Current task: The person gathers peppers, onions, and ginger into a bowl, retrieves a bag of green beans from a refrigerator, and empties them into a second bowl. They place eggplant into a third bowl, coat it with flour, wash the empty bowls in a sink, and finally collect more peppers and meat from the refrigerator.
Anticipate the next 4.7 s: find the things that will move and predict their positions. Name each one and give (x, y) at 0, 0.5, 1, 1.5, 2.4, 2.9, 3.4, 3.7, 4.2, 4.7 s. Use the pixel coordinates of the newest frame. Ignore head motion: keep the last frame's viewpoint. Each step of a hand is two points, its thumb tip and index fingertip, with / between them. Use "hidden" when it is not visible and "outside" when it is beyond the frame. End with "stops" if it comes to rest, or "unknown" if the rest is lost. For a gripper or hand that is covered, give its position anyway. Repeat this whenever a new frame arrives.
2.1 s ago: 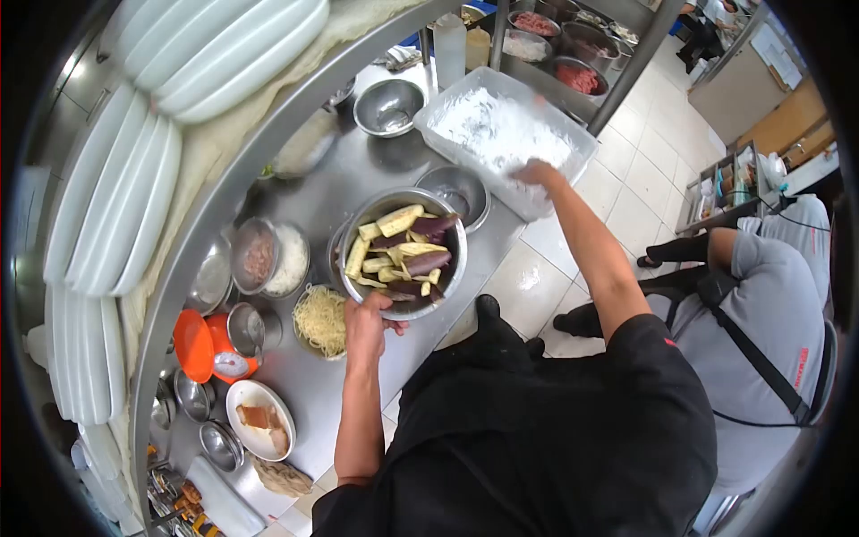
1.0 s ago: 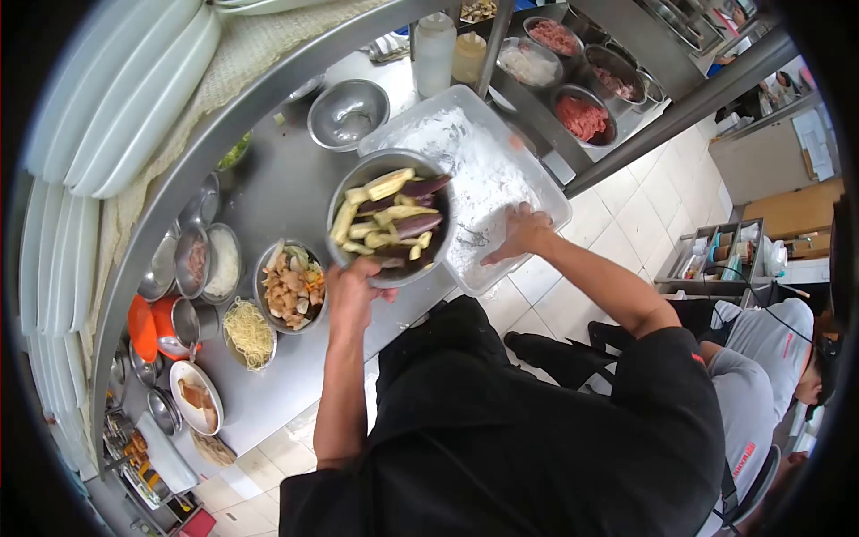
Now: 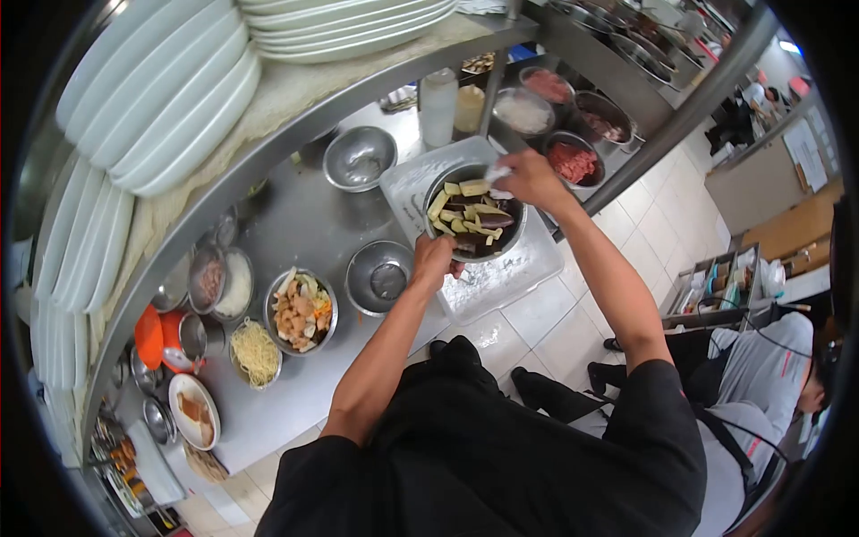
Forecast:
steel bowl of eggplant pieces: (474, 212) (477, 213) (474, 207) (450, 207) (442, 198) (466, 203) (479, 212) (480, 212) (368, 294) (216, 468)
left hand: (452, 236)/(460, 239) (461, 233)/(461, 235) (456, 231)/(463, 232) (435, 230)/(443, 231) (428, 218)/(435, 220) (448, 226)/(454, 226) (461, 231)/(463, 234) (466, 238)/(462, 242) (358, 310)/(373, 314) (237, 489)/(237, 478)
right hand: (498, 181)/(497, 166) (512, 181)/(495, 172) (506, 182)/(507, 168) (472, 279)/(467, 235) (499, 274)/(498, 270) (510, 192)/(504, 177) (512, 180)/(502, 162) (522, 178)/(517, 159) (407, 265)/(388, 254) (214, 466)/(202, 466)

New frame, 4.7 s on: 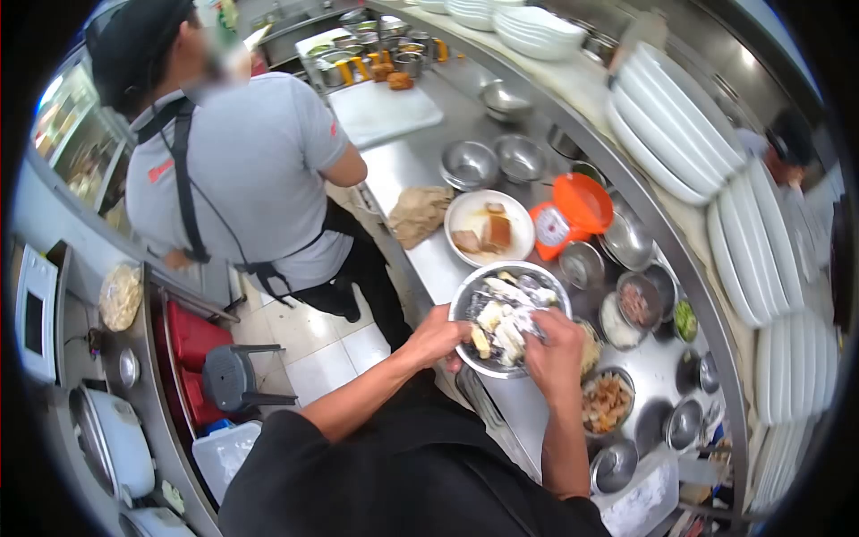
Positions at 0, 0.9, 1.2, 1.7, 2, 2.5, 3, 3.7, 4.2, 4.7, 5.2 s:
steel bowl of eggplant pieces: (510, 318) (342, 155) (289, 140) (306, 76) (289, 60) (297, 43) (334, 30) stops
left hand: (469, 329)/(478, 328) (326, 175)/(333, 177) (275, 160)/(281, 161) (288, 87)/(294, 89) (274, 70)/(278, 73) (285, 50)/(289, 53) (329, 34)/(332, 36) (311, 27)/(314, 31) (309, 30)/(312, 35) (345, 26)/(348, 28) (333, 26)/(335, 29)
right hand: (531, 333)/(533, 314) (349, 126)/(353, 118) (360, 81)/(359, 82) (365, 84)/(362, 84) (342, 61)/(340, 60) (354, 37)/(353, 38) (362, 30)/(362, 31) (337, 10)/(337, 11) (343, 18)/(345, 18) (339, 15)/(341, 15) (334, 22)/(334, 22)

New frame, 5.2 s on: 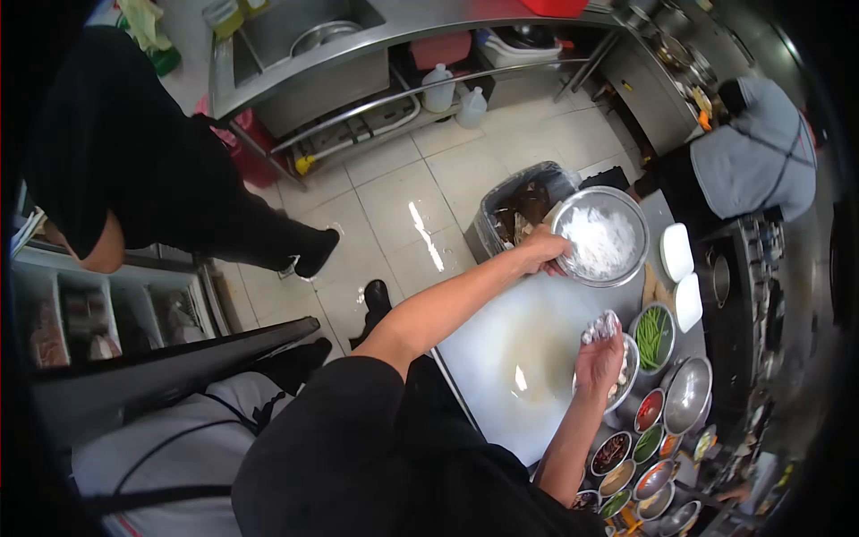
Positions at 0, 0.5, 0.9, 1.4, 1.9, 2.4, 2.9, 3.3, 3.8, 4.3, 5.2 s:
steel bowl with white flour residue: (599, 238) (350, 87) (256, 32) (282, 58) (288, 114) (296, 93) stops
small steel mixing bowl: outside outside outside outside outside outside outside (281, 21) (281, 22) (285, 27) (286, 30)
left hand: (569, 250)/(566, 249) (325, 107)/(328, 109) (253, 57)/(256, 58) (271, 70)/(273, 75) (271, 115)/(269, 122) (280, 22)/(285, 25) outside (271, 32)/(273, 36) (272, 32)/(267, 32) (279, 38)/(280, 40) (290, 46)/(296, 42)
right hand: (611, 322)/(610, 314) (553, 267)/(543, 266) (529, 204)/(526, 212) (349, 12)/(355, 16) (324, 78)/(327, 78) (325, 7)/(326, 7) outside (318, 33)/(325, 34) (323, 48)/(328, 49) outside outside

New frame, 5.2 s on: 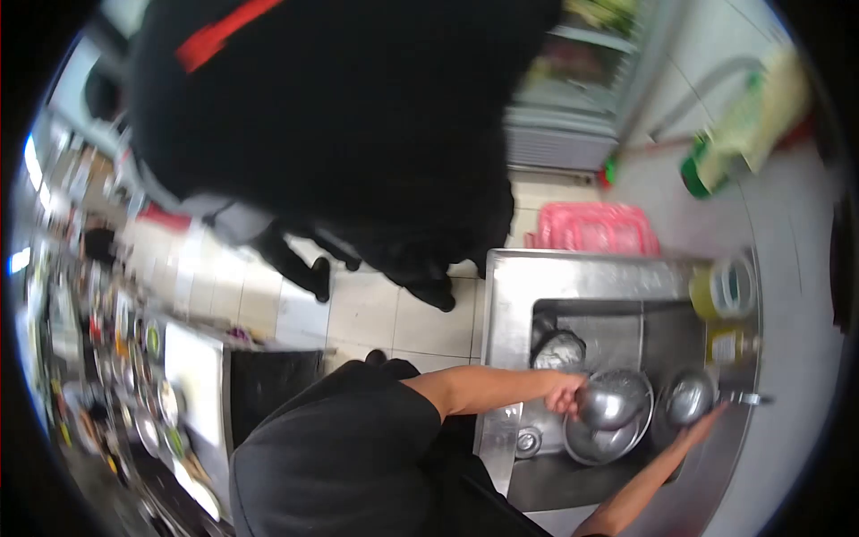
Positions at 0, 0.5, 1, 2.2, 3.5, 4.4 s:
small steel mixing bowl: (611, 400) (351, 348) (172, 358) (172, 412) (132, 376) (125, 375)
small steel mixing bowl: (687, 400) (423, 393) (189, 342) (175, 382) (134, 348) (130, 353)
left hand: (583, 395)/(580, 406) (344, 369)/(349, 371) (187, 362)/(195, 351) (171, 412)/(179, 411) (130, 372)/(139, 371) (128, 373)/(134, 369)
right hand: (720, 399)/(709, 398) (423, 409)/(431, 394) (201, 349)/(198, 353) (130, 384)/(130, 388) (151, 419)/(153, 423) (110, 376)/(111, 380)

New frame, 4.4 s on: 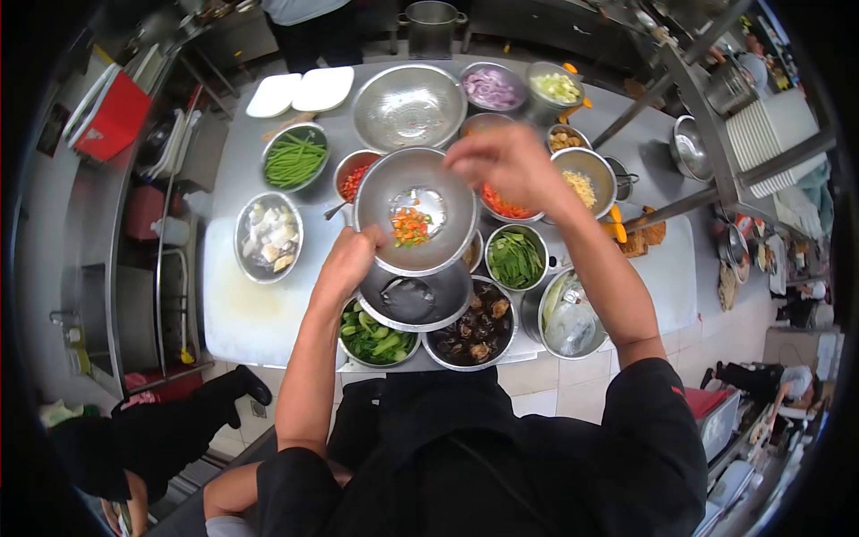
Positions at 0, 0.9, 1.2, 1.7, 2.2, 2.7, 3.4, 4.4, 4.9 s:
small steel mixing bowl: (415, 212) (377, 165) (411, 163) (571, 203) (675, 369) (683, 421) (683, 464) (614, 528) (559, 528)
small steel mixing bowl: (415, 285) (409, 236) (437, 237) (554, 280) (644, 405) (657, 440) (668, 467) (617, 512) (564, 516)
handful of diced orange and green peppers: (411, 226) (388, 181) (420, 179) (571, 221) (669, 379) (677, 426) (679, 465) (614, 524) (559, 526)
handful of red-orange pepper strips: hidden (526, 181) (500, 184) (550, 293) (637, 412) (653, 441) (668, 464) (621, 507) (567, 514)
left hand: (378, 232)/(376, 253) (361, 195)/(378, 200) (393, 192)/(409, 194) (550, 222)/(554, 227) (668, 374)/(662, 374) (680, 418)/(672, 422) (683, 460)/(676, 462) (623, 520)/(617, 518) (571, 524)/(568, 520)
right hand: (466, 167)/(456, 157) (528, 185)/(532, 178) (506, 204)/(507, 188) (600, 300)/(597, 292) (676, 469)/(683, 471) unknown

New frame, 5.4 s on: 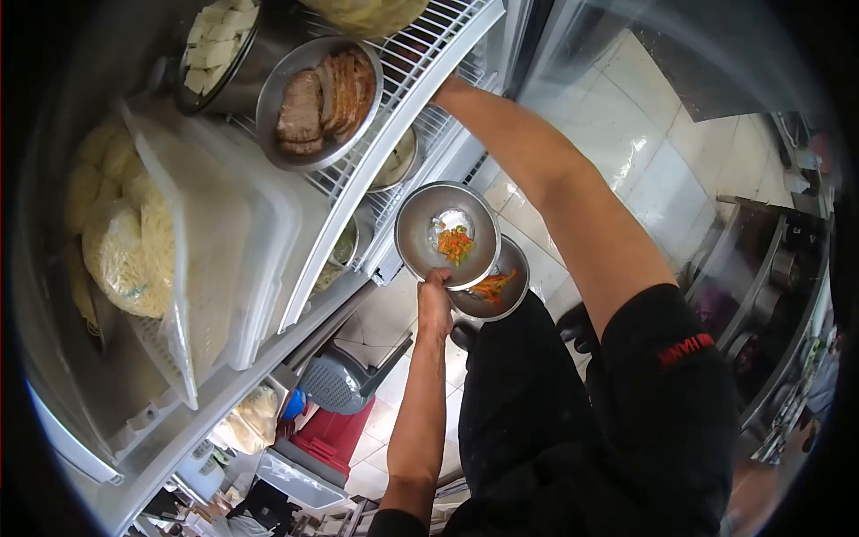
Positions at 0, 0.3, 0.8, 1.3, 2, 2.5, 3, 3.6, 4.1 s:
small steel mixing bowl: (447, 235) (454, 225) (456, 228) (461, 228) (457, 225) (439, 215) (440, 219) (423, 244) (447, 432)
small steel mixing bowl: (489, 278) (493, 269) (488, 275) (491, 276) (492, 268) (483, 259) (488, 260) (478, 275) (501, 461)
handful of diced orange and green peppers: (455, 244) (461, 236) (461, 239) (464, 239) (462, 237) (447, 228) (449, 232) (435, 254) (459, 434)
handful of red-orange pepper strips: (491, 285) (494, 279) (486, 286) (490, 286) (494, 277) (485, 269) (492, 269) (487, 284) (515, 463)
handful of pink minced meat: hidden hidden hidden hidden (455, 213) (437, 203) (437, 206) (418, 229) (434, 424)
left hand: (442, 268)/(449, 265) (446, 256)/(455, 254) (446, 255)/(459, 257) (449, 255)/(458, 255) (333, 263)/(335, 248) (437, 241)/(446, 238) (438, 250)/(447, 245) (427, 278)/(435, 268) (453, 456)/(456, 432)
right hand: (431, 48)/(406, 39) (431, 50)/(407, 41) (402, 65)/(395, 57) (446, 191)/(456, 195) (407, 87)/(399, 65) (392, 85)/(390, 65) (408, 91)/(405, 70) (392, 83)/(390, 73) (506, 461)/(490, 446)

